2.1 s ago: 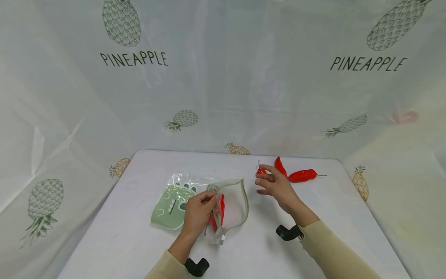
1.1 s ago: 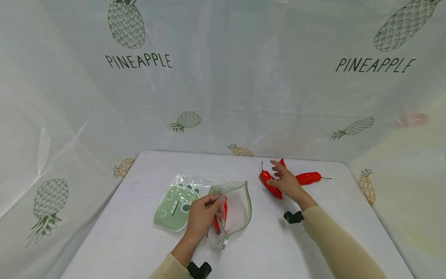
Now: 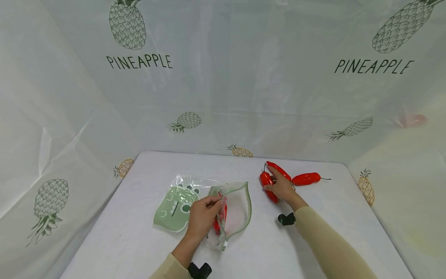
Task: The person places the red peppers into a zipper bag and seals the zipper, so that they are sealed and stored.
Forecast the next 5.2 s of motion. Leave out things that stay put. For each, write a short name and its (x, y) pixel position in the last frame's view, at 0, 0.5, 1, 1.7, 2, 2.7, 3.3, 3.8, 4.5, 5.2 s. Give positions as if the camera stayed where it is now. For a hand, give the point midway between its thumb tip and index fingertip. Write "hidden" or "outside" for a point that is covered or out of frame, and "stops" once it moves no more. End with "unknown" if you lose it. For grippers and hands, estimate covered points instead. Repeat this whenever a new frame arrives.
red pepper: (268, 187) (267, 188) (264, 192) (259, 204) (256, 211) (237, 214) (231, 208) (229, 206) (229, 207) (231, 209)
right hand: (268, 178) (269, 178) (267, 183) (259, 195) (254, 202) (234, 206) (230, 199) (230, 200) (231, 201) (251, 190)

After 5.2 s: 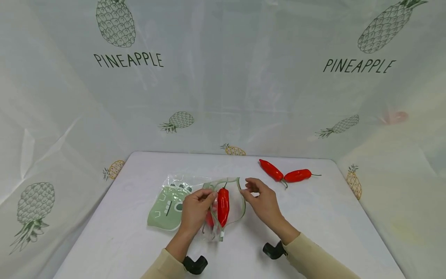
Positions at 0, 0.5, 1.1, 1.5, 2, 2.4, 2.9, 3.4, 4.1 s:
red pepper: (271, 170) (271, 170) (271, 170) (271, 170) (271, 170) (271, 170) (270, 171) (269, 180) (267, 187)
red pepper: (298, 176) (298, 176) (298, 176) (298, 176) (298, 176) (298, 176) (292, 166) (290, 171) (290, 171)
right hand: (244, 188) (264, 179) (278, 171) (283, 166) (281, 161) (277, 162) (274, 167) (272, 179) (270, 184)

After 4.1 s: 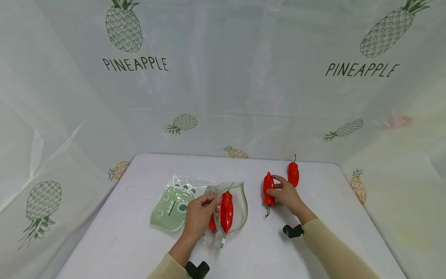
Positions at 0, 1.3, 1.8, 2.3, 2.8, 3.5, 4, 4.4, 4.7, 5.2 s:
red pepper: (269, 189) (248, 208) (238, 208) (235, 209) (232, 212) (226, 213) (219, 213) (221, 206) stops
left hand: (220, 202) (222, 200) (225, 202) (232, 207) (232, 203) (226, 197) (223, 196) (217, 192) stops
right hand: (272, 187) (248, 205) (238, 202) (234, 193) (228, 198) (223, 199) (220, 201) (228, 198) (236, 192) (254, 186)

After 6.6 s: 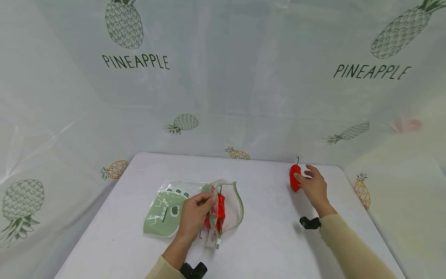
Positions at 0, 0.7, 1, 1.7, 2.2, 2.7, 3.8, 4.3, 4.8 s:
clear zipper bag with green dinosaur print: (193, 212) (193, 211) (193, 211) (193, 212) (193, 212) (193, 211) (194, 212) (200, 215) (203, 215)
red pepper: (295, 177) (295, 177) (294, 177) (290, 178) (285, 181) (273, 188) (246, 224) (241, 216) (237, 213)
left hand: (216, 200) (217, 200) (217, 201) (218, 201) (218, 201) (219, 200) (222, 200) (231, 207) (233, 207)
right hand: (306, 170) (305, 171) (304, 171) (297, 174) (292, 176) (278, 182) (240, 218) (237, 208) (236, 203)

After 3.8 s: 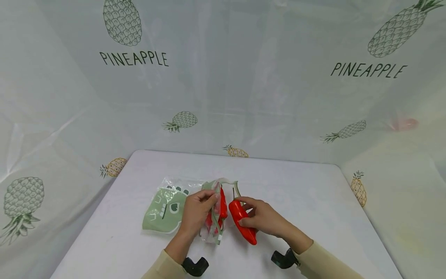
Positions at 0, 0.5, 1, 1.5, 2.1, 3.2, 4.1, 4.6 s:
clear zipper bag with green dinosaur print: (192, 208) (197, 211) (201, 211) (199, 210) (199, 210) (198, 208) (224, 190) (228, 189)
red pepper: (242, 221) (239, 212) (235, 210) (231, 212) (231, 212) (228, 220) (241, 210) (243, 210)
red pepper: (209, 219) (209, 219) (209, 219) (209, 219) (209, 219) hidden (228, 189) (232, 189)
left hand: (220, 197) (229, 204) (231, 204) (223, 197) (222, 200) (223, 212) (228, 202) (229, 200)
right hand: (237, 215) (235, 205) (233, 200) (243, 203) (252, 185) (246, 196) (271, 195) (275, 200)

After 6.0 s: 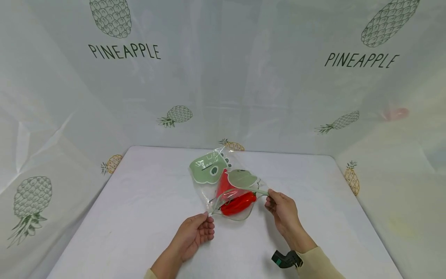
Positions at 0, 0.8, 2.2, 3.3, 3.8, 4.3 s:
clear zipper bag with green dinosaur print: (225, 182) (232, 179) (236, 180) stops
left hand: (212, 220) (205, 204) (207, 217) (212, 223) stops
right hand: (270, 195) (277, 205) (276, 211) (211, 222) stops

